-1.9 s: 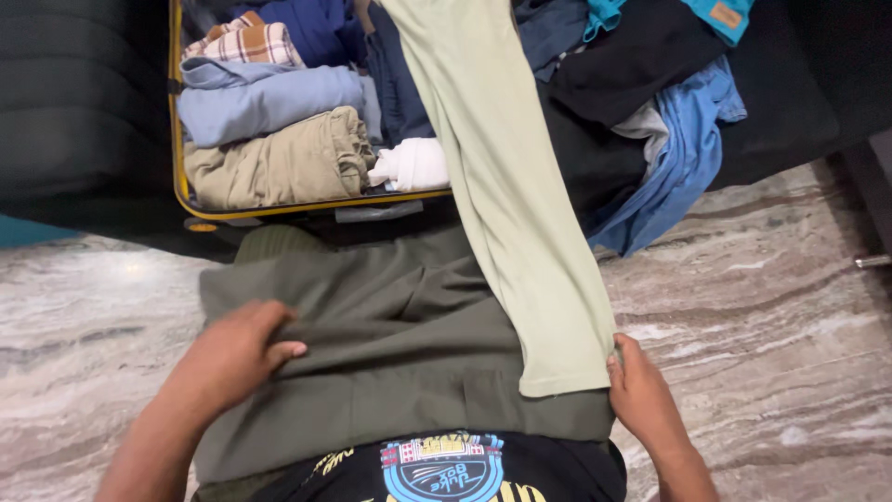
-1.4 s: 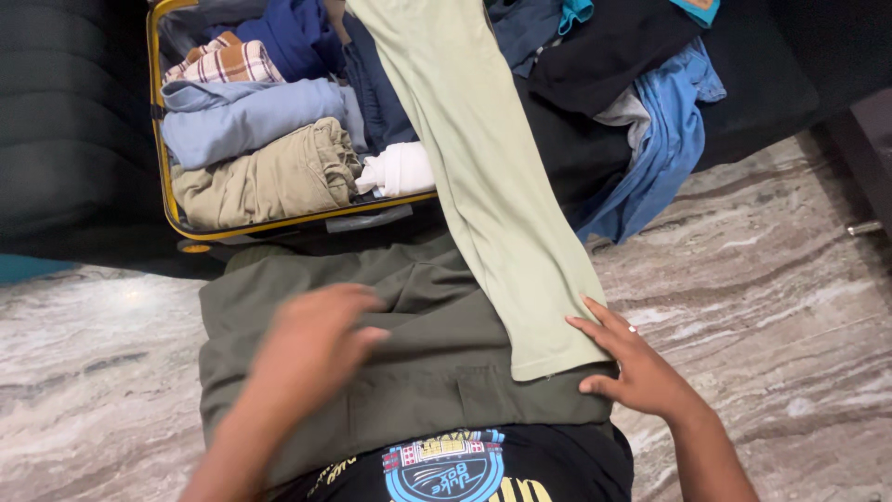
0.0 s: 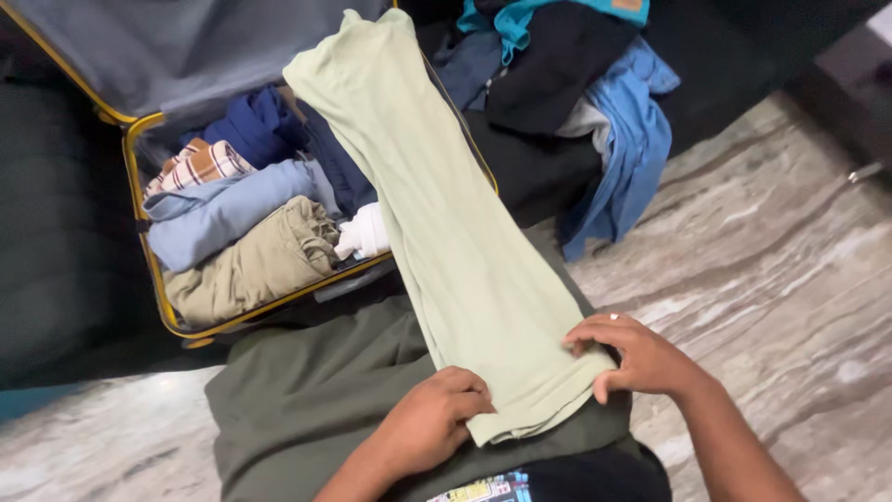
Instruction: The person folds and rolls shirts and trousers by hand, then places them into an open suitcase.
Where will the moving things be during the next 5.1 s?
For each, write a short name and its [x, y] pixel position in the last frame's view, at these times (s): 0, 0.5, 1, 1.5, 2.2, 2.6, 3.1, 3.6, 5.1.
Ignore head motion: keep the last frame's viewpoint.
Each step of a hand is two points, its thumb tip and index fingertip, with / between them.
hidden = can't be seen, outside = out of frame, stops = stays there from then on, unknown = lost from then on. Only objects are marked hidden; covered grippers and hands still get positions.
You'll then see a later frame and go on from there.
light green garment: [439, 223] [430, 200] [413, 183] [425, 186] [411, 183] [418, 179] [420, 187] [421, 197] [411, 190]
left hand: [467, 428]/[490, 414] [441, 368]/[444, 365] [437, 375]/[436, 367] [426, 354]/[415, 333] [448, 378]/[444, 333] [442, 372]/[442, 344] [389, 333]/[386, 318] [382, 324]/[377, 318] [394, 351]/[386, 316]
right hand: [591, 396]/[575, 341] [579, 328]/[570, 314] [580, 312]/[569, 300] [563, 285]/[565, 267] [563, 332]/[548, 297] [566, 306]/[560, 295] [547, 288]/[546, 283] [529, 295]/[530, 277] [512, 318]/[507, 299]

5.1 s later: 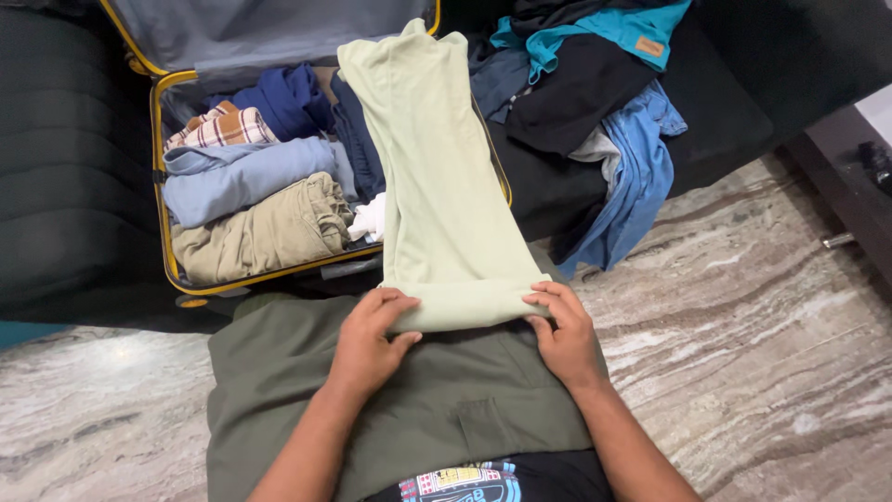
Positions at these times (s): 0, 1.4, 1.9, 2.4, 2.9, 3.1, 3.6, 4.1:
light green garment: [439, 188] [434, 178] [440, 182] [441, 183] [438, 181] [435, 162] stops
left hand: [417, 337]/[413, 302] [392, 271]/[381, 246] [384, 277]/[382, 262] [393, 296]/[382, 252] [378, 279]/[370, 259] [360, 252]/[359, 243] [357, 245]/[366, 247] [363, 248]/[373, 241]
right hand: [531, 318]/[529, 298] [532, 279]/[534, 258] [537, 276]/[525, 264] [515, 306]/[508, 271] [525, 262]/[538, 235] [514, 238]/[531, 208] [493, 270]/[519, 222] [502, 270]/[502, 228]

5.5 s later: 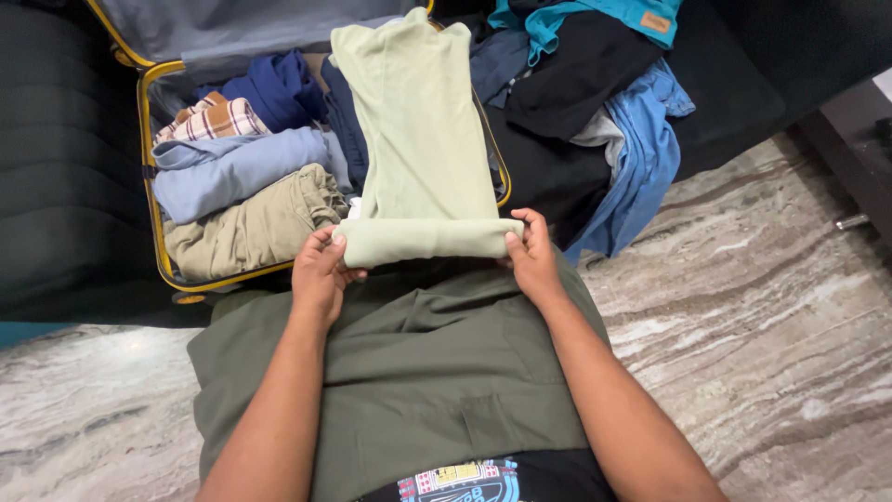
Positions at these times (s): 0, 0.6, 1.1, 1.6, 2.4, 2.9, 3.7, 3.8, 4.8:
light green garment: [421, 151] [427, 152] [422, 153] [420, 152] [421, 163] [420, 164] [419, 174] stops
left hand: [340, 237]/[342, 228] [342, 252]/[344, 232] [366, 258]/[352, 237] [363, 253]/[352, 238] [347, 236]/[342, 231] [349, 240]/[345, 233] [355, 240]/[348, 237] [354, 245]/[349, 243] [356, 243]/[356, 245]
right hand: [509, 233]/[515, 211] [512, 241]/[500, 234] [502, 259]/[501, 228] [501, 253]/[498, 228] [510, 237]/[500, 245] [511, 237]/[499, 249] [514, 234]/[513, 239] [519, 231]/[517, 238] [498, 252]/[493, 237]

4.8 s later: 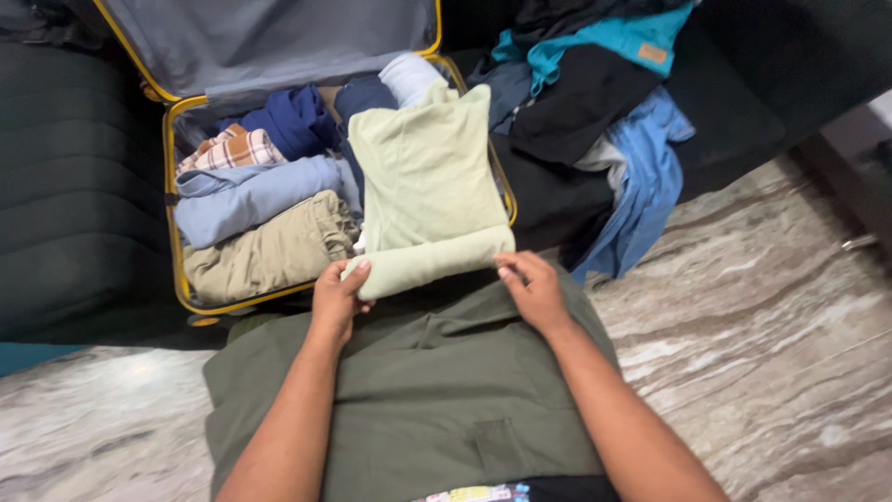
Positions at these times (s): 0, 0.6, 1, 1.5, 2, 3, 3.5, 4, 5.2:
light green garment: [428, 195] [421, 198] [429, 186] [430, 190] [420, 177] [415, 160] [423, 153] [424, 162] [417, 184]
left hand: [365, 262]/[365, 264] [357, 260]/[358, 263] [432, 293]/[420, 244] [427, 255]/[437, 232] [436, 229]/[424, 214] [439, 239]/[435, 196] [447, 213]/[439, 172] [444, 199]/[420, 190] [426, 210]/[438, 173]
right hand: [504, 271]/[499, 257] [426, 306]/[411, 253] [433, 295]/[425, 236] [455, 270]/[445, 231] [450, 255]/[474, 214] [453, 247]/[442, 203] [462, 258]/[452, 211] [463, 258]/[449, 227] [460, 264]/[451, 224]

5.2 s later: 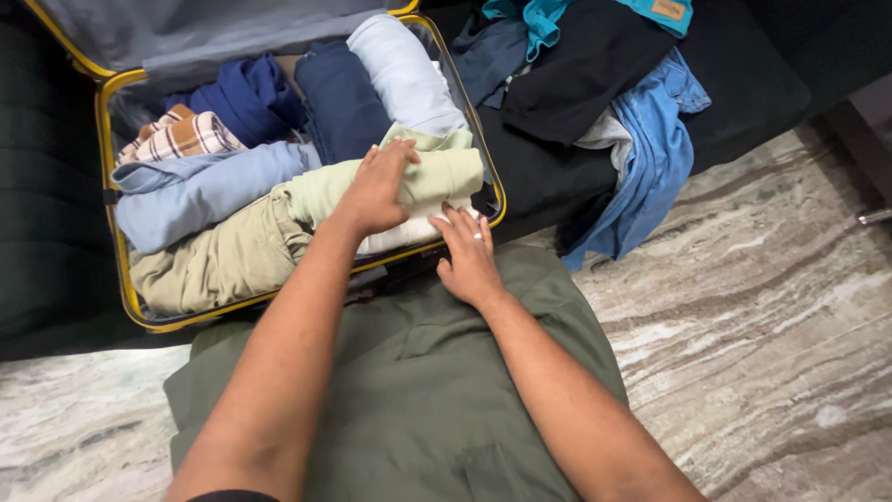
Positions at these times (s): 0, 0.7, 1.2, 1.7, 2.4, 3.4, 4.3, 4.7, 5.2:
light green garment: [390, 179] [400, 152] [324, 137] [301, 117] [210, 71] stops
black garment with grey panel: hidden hidden hidden hidden hidden [499, 31] [377, 128] [356, 151] [335, 151]
left hand: [404, 205]/[416, 161] [369, 197]/[365, 145] [275, 154]/[273, 143] [325, 176]/[286, 139] [433, 223]/[424, 167] [498, 36]/[504, 26] [154, 103]/[188, 84] [118, 235]/[87, 221] [230, 235]/[208, 215]
right hand: [444, 262]/[433, 218] [435, 260]/[447, 218] [440, 262]/[456, 221] [433, 262]/[445, 216] [487, 211]/[512, 175] [521, 202]/[510, 194] [500, 214]/[523, 190] [495, 213]/[518, 182] [427, 129]/[417, 98]

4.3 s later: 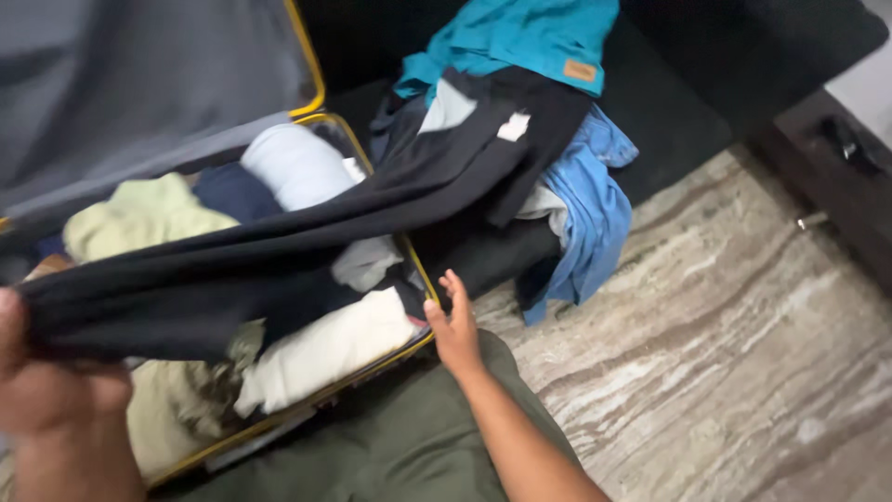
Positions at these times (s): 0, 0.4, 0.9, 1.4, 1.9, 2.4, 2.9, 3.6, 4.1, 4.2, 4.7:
black garment with grey panel: [286, 251] [282, 250] [260, 257] [254, 211] outside [178, 338] [178, 338] [178, 338] [178, 338] [178, 338] [157, 331]
olive green trousers: [397, 446] [397, 446] [397, 446] [397, 446] [397, 446] [378, 460] [383, 462] [395, 487] outside stops
left hand: [3, 306]/[51, 265] outside [136, 383]/[107, 367] outside outside outside outside outside outside [60, 454]/[19, 435] outside
right hand: [430, 304]/[450, 274] [424, 309]/[441, 275] [344, 234]/[328, 205] [364, 104]/[362, 102] [257, 269]/[235, 288] [468, 329]/[489, 317] [547, 375]/[572, 352] [570, 475]/[555, 467] outside outside [338, 274]/[364, 270]

